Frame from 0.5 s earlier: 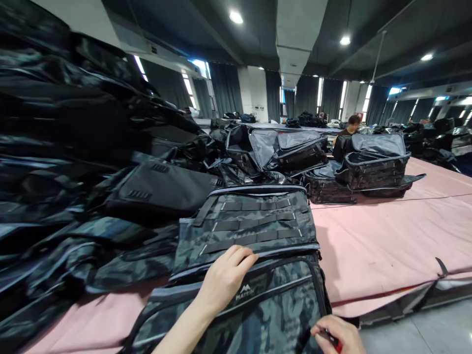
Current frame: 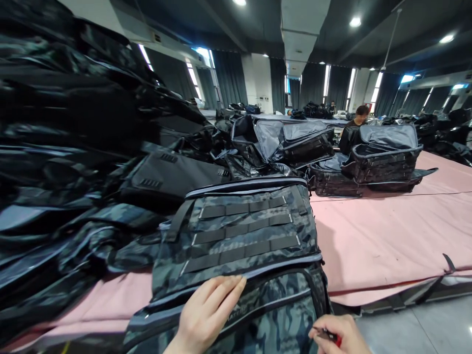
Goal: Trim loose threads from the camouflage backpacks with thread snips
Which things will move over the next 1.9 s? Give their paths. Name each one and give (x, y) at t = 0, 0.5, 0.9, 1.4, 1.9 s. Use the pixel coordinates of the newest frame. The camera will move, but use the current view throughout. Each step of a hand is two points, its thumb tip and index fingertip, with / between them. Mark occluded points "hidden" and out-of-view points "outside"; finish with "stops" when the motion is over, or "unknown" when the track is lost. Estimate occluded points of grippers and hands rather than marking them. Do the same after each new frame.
red and black thread snips: (327, 336) (321, 328) (269, 269) (271, 271) (271, 273)
left hand: (233, 293)/(245, 285) (235, 290)/(244, 285) (241, 286)/(248, 283) (237, 279)/(240, 272) (244, 266)/(245, 272)
right hand: (314, 340)/(310, 346) (302, 329)/(302, 341) (252, 271)/(254, 283) (255, 271)/(256, 283) (256, 273)/(256, 282)

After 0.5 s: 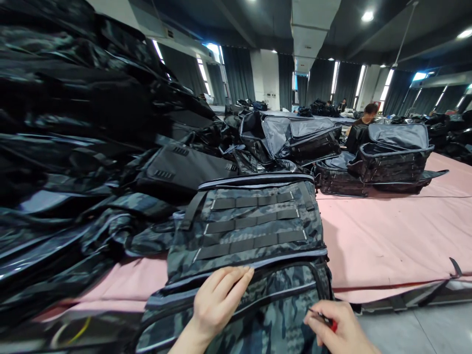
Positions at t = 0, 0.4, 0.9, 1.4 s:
red and black thread snips: (324, 321) (274, 261) (276, 263) (276, 265)
left hand: (242, 279)/(251, 275) (248, 275)/(254, 273) (244, 268)/(247, 262) (251, 256)/(252, 262)
right hand: (306, 320)/(305, 332) (258, 262)/(260, 273) (261, 263)/(261, 274) (262, 264)/(262, 273)

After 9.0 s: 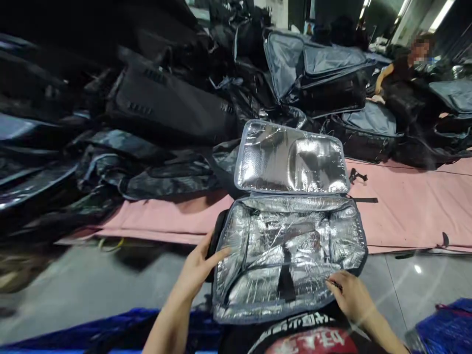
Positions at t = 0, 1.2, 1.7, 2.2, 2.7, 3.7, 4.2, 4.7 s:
camouflage backpack with silver lining: (288, 236) (287, 230) (287, 230) (284, 230) (276, 228) (286, 229) (287, 231) (282, 231)
red and black thread snips: (335, 284) (305, 264) (298, 265) (299, 261) (298, 259) (297, 254) (299, 267) (318, 235)
left hand: (231, 245)/(224, 226) (289, 271)/(288, 263) (289, 271)/(287, 262) (290, 270)/(287, 261) (292, 274)/(291, 264) (287, 259)/(285, 270) (287, 266)/(288, 256) (294, 245)/(295, 245)
right hand: (330, 283)/(329, 289) (305, 268)/(299, 260) (303, 267)/(296, 261) (301, 264)/(295, 257) (292, 269)/(295, 263) (302, 256)/(297, 253) (291, 272)/(292, 273) (306, 231)/(307, 235)

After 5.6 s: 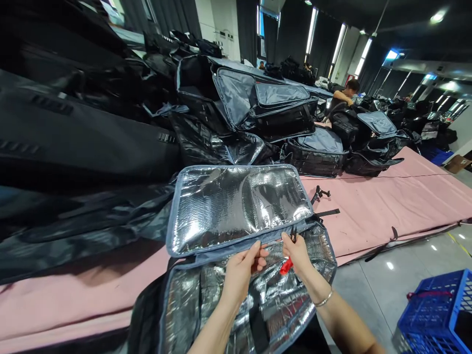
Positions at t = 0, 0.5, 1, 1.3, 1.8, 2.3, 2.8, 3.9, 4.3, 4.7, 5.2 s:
camouflage backpack with silver lining: (240, 270) (241, 269) (240, 268) (241, 269) (241, 271) (243, 272) (244, 268) (246, 265) (247, 267) (246, 263) (246, 262)
red and black thread snips: (293, 240) (281, 247) (289, 242) (287, 244) (277, 246) (271, 246) (285, 227) (276, 223) (272, 221) (266, 222) (280, 217)
left hand: (262, 243)/(267, 248) (261, 244)/(265, 249) (262, 244)/(265, 246) (261, 244)/(265, 246) (260, 244)/(265, 246) (261, 244)/(265, 251) (256, 244)/(258, 240) (252, 230)/(252, 238) (252, 229)/(251, 237) (251, 231)/(251, 239) (255, 233)/(257, 233)
right hand: (283, 233)/(283, 243) (279, 251)/(278, 242) (288, 245)/(288, 240) (286, 247)/(287, 249) (280, 251)/(281, 254) (275, 252)/(275, 253) (282, 231)/(282, 224) (279, 218)/(274, 221) (276, 221)/(271, 218) (269, 221)/(269, 221) (284, 218)/(282, 214)

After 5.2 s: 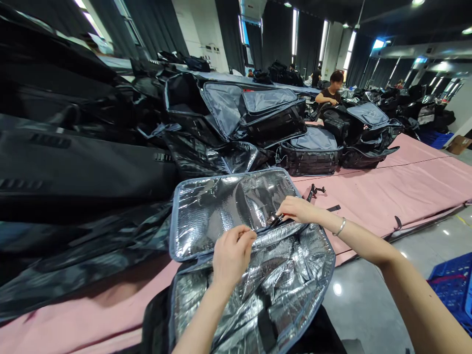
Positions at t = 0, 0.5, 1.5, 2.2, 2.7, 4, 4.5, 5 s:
camouflage backpack with silver lining: (247, 267) (247, 266) (250, 267) (249, 267) (248, 268) (256, 270) stops
red and black thread snips: (277, 220) (276, 222) (274, 227) (260, 236) (277, 222) (268, 225) stops
left hand: (252, 238)/(255, 238) (267, 235)/(267, 238) (248, 240)/(248, 236) (246, 236)/(242, 247) (246, 240)/(247, 247) (247, 233)/(249, 238) (247, 233)/(249, 238) (244, 235)/(248, 240)
right hand: (280, 220)/(278, 217) (283, 217)/(279, 218) (279, 227)/(275, 222) (265, 235)/(262, 232) (277, 225)/(274, 220) (271, 227)/(266, 225) (267, 229)/(266, 221) (272, 224)/(268, 227)

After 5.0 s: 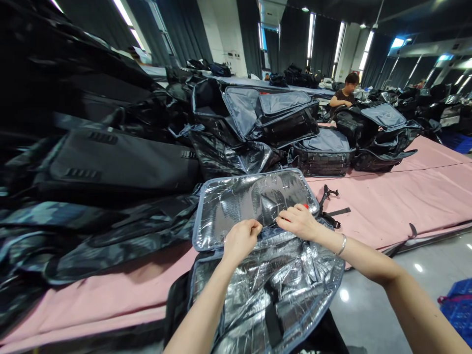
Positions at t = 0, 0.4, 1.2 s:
red and black thread snips: (279, 220) (274, 223) (270, 225)

